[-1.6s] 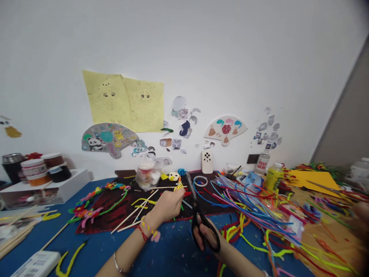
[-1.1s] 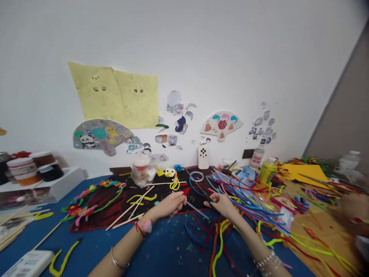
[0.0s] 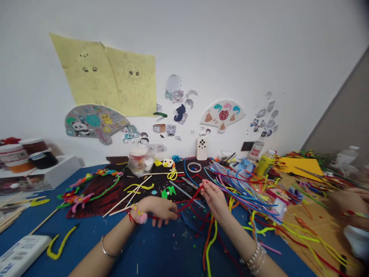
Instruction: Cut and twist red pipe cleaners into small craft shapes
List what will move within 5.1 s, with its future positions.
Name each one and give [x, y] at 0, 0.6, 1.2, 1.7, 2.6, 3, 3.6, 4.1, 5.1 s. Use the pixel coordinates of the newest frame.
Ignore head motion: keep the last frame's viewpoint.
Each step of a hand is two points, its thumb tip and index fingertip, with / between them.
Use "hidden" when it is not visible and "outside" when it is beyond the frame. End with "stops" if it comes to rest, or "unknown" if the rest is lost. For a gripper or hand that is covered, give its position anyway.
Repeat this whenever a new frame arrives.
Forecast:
red pipe cleaner: [196, 193] [193, 191] [187, 178] [194, 192] [191, 184] [192, 187] [191, 193] stops
red pipe cleaner: [182, 203] [160, 229] stops
left hand: [180, 219]/[177, 220] [184, 200]/[182, 207] [180, 182]/[176, 187] [191, 191]/[188, 195] [187, 182]/[187, 184] [187, 183]/[188, 185] [191, 189]/[191, 191] stops
right hand: [205, 184]/[203, 181] [209, 182]/[207, 180] [199, 187]/[194, 185] [202, 185]/[200, 182] [197, 192]/[197, 184] [196, 192]/[196, 188] [193, 195]/[194, 193] stops

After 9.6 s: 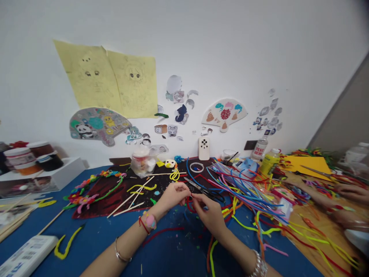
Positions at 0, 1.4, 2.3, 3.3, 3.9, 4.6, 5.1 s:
red pipe cleaner: [190, 198] [189, 193] [190, 191] [191, 190] [191, 190] [189, 190] [188, 191]
left hand: [192, 192]/[191, 196] [185, 184]/[185, 186] [185, 183]/[185, 186] [186, 182]/[186, 185] [186, 182]/[189, 182] [184, 185]/[189, 182] [180, 187]/[185, 183]

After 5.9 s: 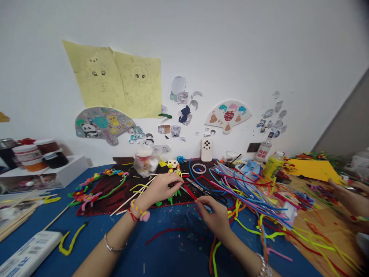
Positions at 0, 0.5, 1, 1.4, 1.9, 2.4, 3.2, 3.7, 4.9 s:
left hand: [181, 184]/[184, 184] [185, 184]/[183, 189] [184, 184]/[183, 189] [182, 179]/[180, 187] [185, 183]/[183, 190] [185, 182]/[183, 190] [180, 176]/[178, 184] [184, 182]/[182, 188] [177, 173]/[176, 182]

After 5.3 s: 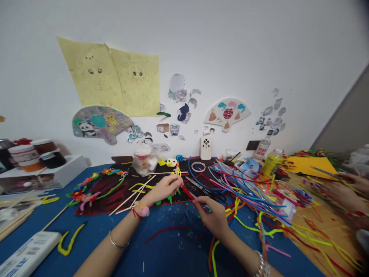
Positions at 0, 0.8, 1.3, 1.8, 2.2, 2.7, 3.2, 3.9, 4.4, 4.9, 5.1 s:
left hand: [183, 181]/[182, 187] [184, 184]/[183, 189] [178, 173]/[176, 181] [184, 186]/[184, 185] [185, 186]/[183, 186] [185, 185]/[182, 187] [183, 181]/[180, 185] [186, 182]/[184, 187] [176, 179]/[169, 181] [191, 191]/[197, 189] [196, 188]/[202, 192]

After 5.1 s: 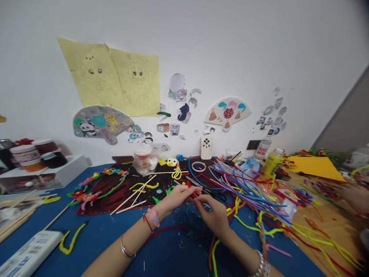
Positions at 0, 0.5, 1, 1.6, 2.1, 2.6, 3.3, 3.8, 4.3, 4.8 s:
black-handled scissors: [204, 189] [204, 189] [205, 188] [197, 192] [196, 192] [194, 193] [193, 194] stops
red pipe cleaner: [193, 192] [183, 181] [182, 174] [187, 178] [189, 181] [190, 183] [191, 184] [181, 184] stops
left hand: [196, 188]/[202, 191] [185, 176]/[188, 183] [182, 174]/[183, 180] [186, 179]/[187, 185] [188, 182]/[189, 187] [189, 183]/[190, 189] [190, 184]/[190, 191] [188, 183]/[186, 193] stops
right hand: [198, 201]/[195, 201] [213, 199]/[216, 196] [205, 194]/[205, 195] [196, 208]/[192, 209] [196, 212]/[191, 213] [194, 210]/[192, 215] [199, 215]/[187, 218] [196, 215]/[193, 221] [198, 213]/[188, 217] [195, 214]/[190, 218]

